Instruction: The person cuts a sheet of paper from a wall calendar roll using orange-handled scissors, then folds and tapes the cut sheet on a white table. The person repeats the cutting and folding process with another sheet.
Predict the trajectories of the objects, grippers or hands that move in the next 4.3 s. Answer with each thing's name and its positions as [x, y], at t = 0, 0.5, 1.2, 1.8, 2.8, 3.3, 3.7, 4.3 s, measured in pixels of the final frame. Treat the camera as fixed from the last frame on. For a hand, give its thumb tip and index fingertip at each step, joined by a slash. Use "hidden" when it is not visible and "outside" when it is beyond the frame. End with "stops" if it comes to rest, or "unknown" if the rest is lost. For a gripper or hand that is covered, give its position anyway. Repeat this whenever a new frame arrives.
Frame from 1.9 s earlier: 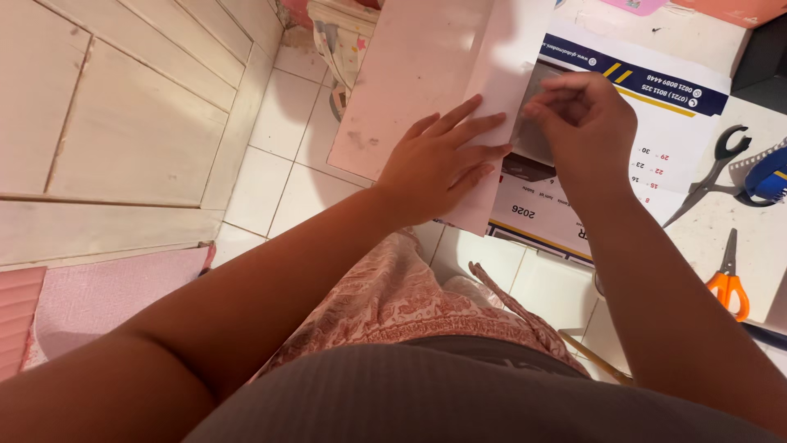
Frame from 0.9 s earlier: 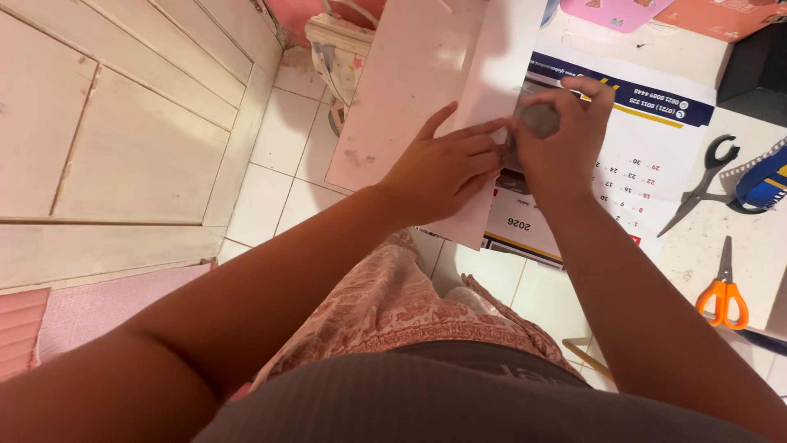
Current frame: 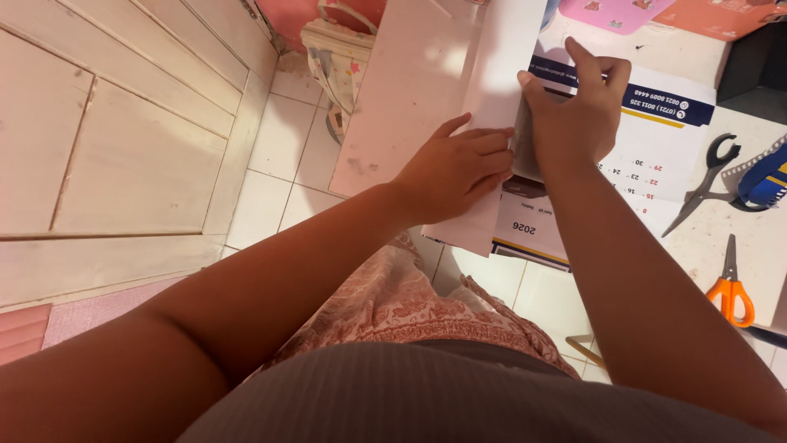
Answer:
calendar paper sheet: [553, 154] [550, 156] [577, 130] [559, 161] [568, 161] [561, 146] [624, 153] [660, 178]
small dark box with gray lid: [529, 145] [543, 148] [550, 104] [533, 125] [543, 137] [566, 138] [595, 146] hidden
left hand: [503, 175]/[502, 169] [500, 198]/[514, 186] [498, 118]/[482, 86] [495, 114]/[486, 122] [507, 124]/[456, 90] [544, 126]/[468, 79] [595, 139]/[551, 29] [617, 145]/[669, 35]
right hand: [523, 83]/[566, 46] [520, 132]/[572, 75] [541, 196]/[542, 111] [543, 196]/[551, 110] [550, 176]/[566, 142] [575, 183]/[603, 139] [570, 195]/[574, 177] [588, 254]/[601, 215]

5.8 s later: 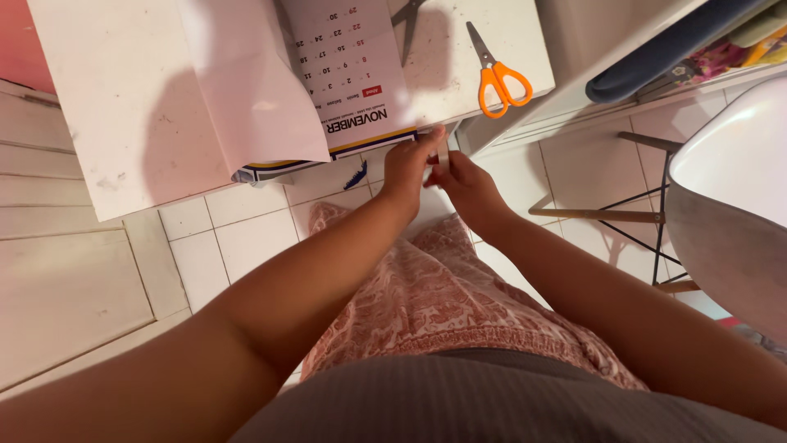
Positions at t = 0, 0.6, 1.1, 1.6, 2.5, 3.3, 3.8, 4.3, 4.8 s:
orange-handled scissors: [496, 76] [496, 76] [496, 76] [496, 76] [488, 93] [515, 161] [494, 123] [490, 78] [499, 105]
roll of tape: [441, 160] [470, 176] [455, 188] [448, 181] [431, 181] stops
left hand: [438, 133]/[442, 146] [455, 147]/[462, 150] [420, 73]/[417, 58] [432, 86]/[426, 58] [411, 85]/[414, 84] [434, 85]/[429, 71] [400, 34]/[392, 21] [346, 16]/outside [367, 53]/[355, 13]
right hand: [437, 166]/[428, 165] [472, 186]/[464, 200] [465, 196]/[452, 216] [446, 156]/[445, 183] [489, 110]/[505, 77] [514, 180]/[491, 143] [503, 126]/[482, 105] [520, 86]/[513, 76] [379, 27]/[354, 59]

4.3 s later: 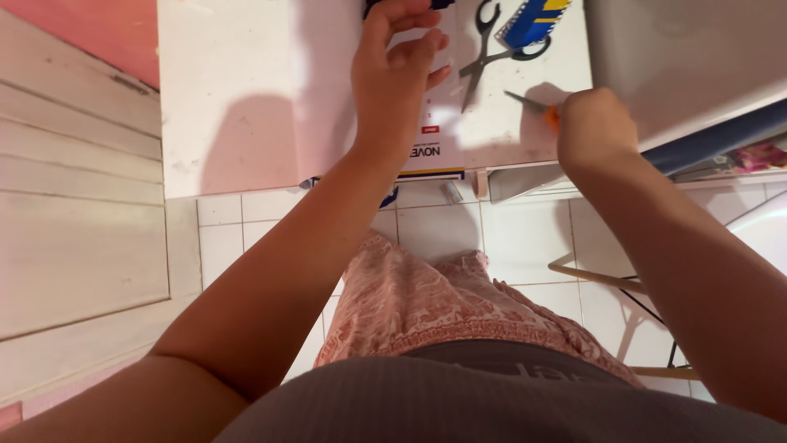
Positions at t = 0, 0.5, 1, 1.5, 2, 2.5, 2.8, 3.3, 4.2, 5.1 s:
calendar paper sheet: [344, 92] [344, 92] [344, 92] [344, 92] [344, 92] [384, 107] [385, 111] [389, 114] stops
orange-handled scissors: [545, 112] [563, 129] stops
small strip of tape: hidden [454, 67] [470, 91] [437, 75] [446, 50] [417, 54] [400, 78] [399, 83] [401, 93] [408, 94]
left hand: [433, 38]/[425, 9] [447, 70]/[444, 36] [419, 80]/[417, 32] [410, 79]/[427, 22] [385, 86]/[412, 17] [324, 55]/outside [350, 55]/[272, 12] [357, 56]/[292, 17] [359, 53]/[297, 22] [360, 54]/[297, 24]
right hand: [572, 123]/[566, 114] [464, 49]/[433, 74] [480, 43]/[460, 69] [465, 78]/[442, 71] [464, 52]/[457, 57] [426, 48]/[431, 60] [416, 75]/[406, 79] [408, 85]/[417, 87] [397, 97]/[425, 92] [411, 95]/[427, 96]

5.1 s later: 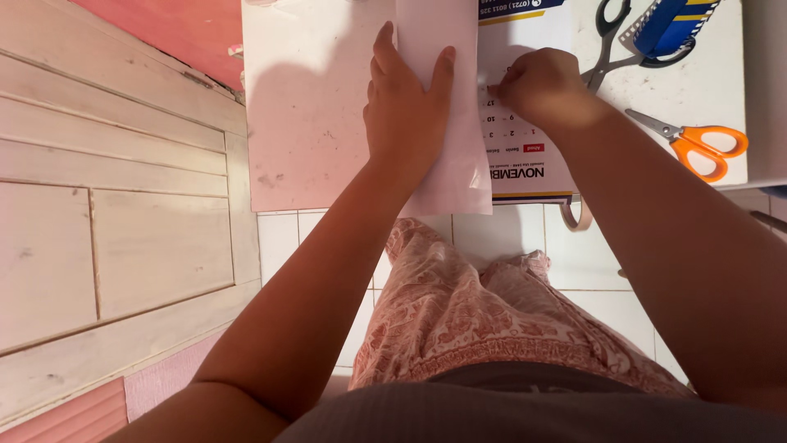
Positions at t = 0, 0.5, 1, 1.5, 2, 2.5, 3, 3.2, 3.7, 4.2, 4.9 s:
calendar paper sheet: [467, 111] [467, 110] [467, 105] [466, 109] [466, 111] [457, 107] [459, 93] [458, 93] [459, 81] [463, 83] [497, 84]
left hand: [451, 57]/[385, 24] [451, 56]/[387, 26] [453, 56]/[387, 29] [451, 54]/[387, 28] [447, 56]/[385, 30] [438, 53]/[387, 32] [444, 52]/[399, 28] [444, 54]/[398, 27] [444, 48]/[395, 24] [456, 44]/[401, 19] [539, 56]/[558, 28]
right hand: [493, 93]/[509, 93] [473, 96]/[506, 96] [475, 102]/[502, 92] [474, 95]/[499, 80] [470, 106]/[516, 71] [503, 69]/[512, 24] [483, 85]/[468, 64] [479, 81]/[458, 74] [498, 82]/[464, 94] [494, 81]/[464, 91] [575, 130]/[576, 121]

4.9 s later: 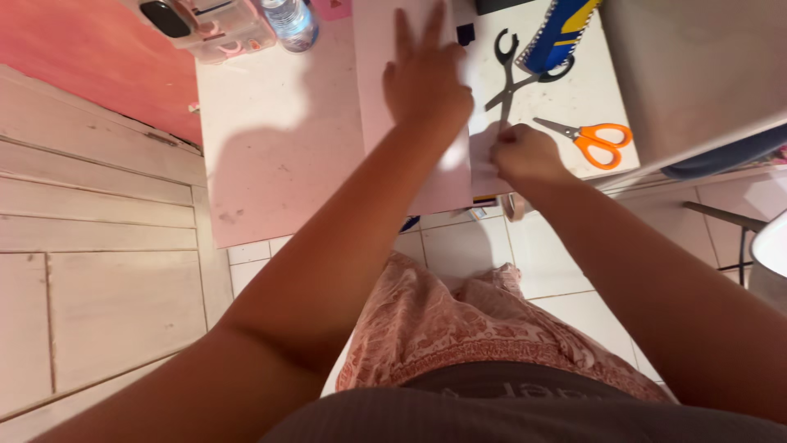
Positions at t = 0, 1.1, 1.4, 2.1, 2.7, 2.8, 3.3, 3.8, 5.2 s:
calendar paper sheet: [424, 117] [401, 97] [467, 121] [384, 168] [352, 184] [351, 185] [347, 189] [353, 184] [310, 133]
left hand: [452, 91]/[462, 66] [402, 144]/[368, 116] [388, 222]/[352, 143] [403, 235]/[386, 177] [313, 168]/[310, 152] [281, 172]/[287, 163] [268, 201]/[278, 190] [320, 207]/[313, 187] [322, 187]/[279, 149]
right hand: [500, 147]/[501, 139] [442, 159]/[434, 148] [547, 92]/[495, 124] [465, 183]/[520, 112] [378, 233]/[342, 172] [373, 242]/[334, 172] [367, 249]/[310, 164] [368, 243]/[306, 180] [477, 212]/[460, 203]

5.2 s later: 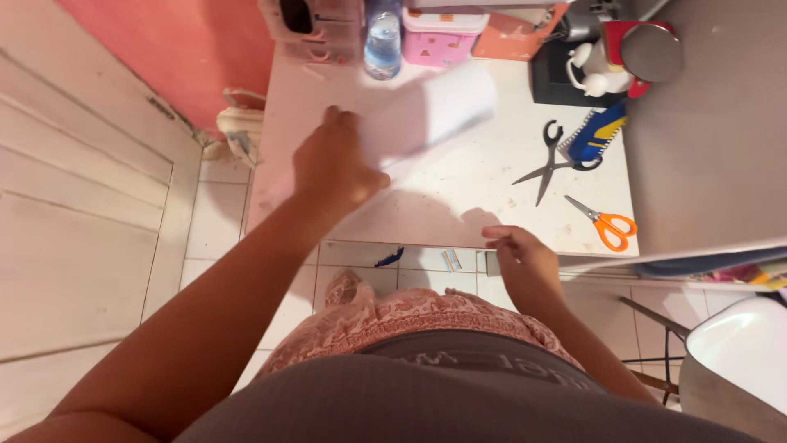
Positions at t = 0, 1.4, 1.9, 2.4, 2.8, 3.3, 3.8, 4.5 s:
calendar paper sheet: [387, 129] [424, 134] [423, 130] [413, 126] [417, 128] [424, 135] [428, 134] [406, 129]
left hand: [379, 179]/[352, 133] [447, 151]/[447, 170] [444, 142]/[450, 163] [419, 133]/[445, 136] [428, 140]/[444, 162] [435, 153]/[431, 167] [437, 153]/[434, 173] [420, 145]/[430, 173]
right hand: [500, 245]/[485, 234] [592, 283]/[575, 277] [557, 286]/[558, 272] [520, 283]/[517, 271] [534, 193]/[559, 163] [521, 155]/[546, 132] [494, 156]/[583, 88] [514, 273]/[584, 249]

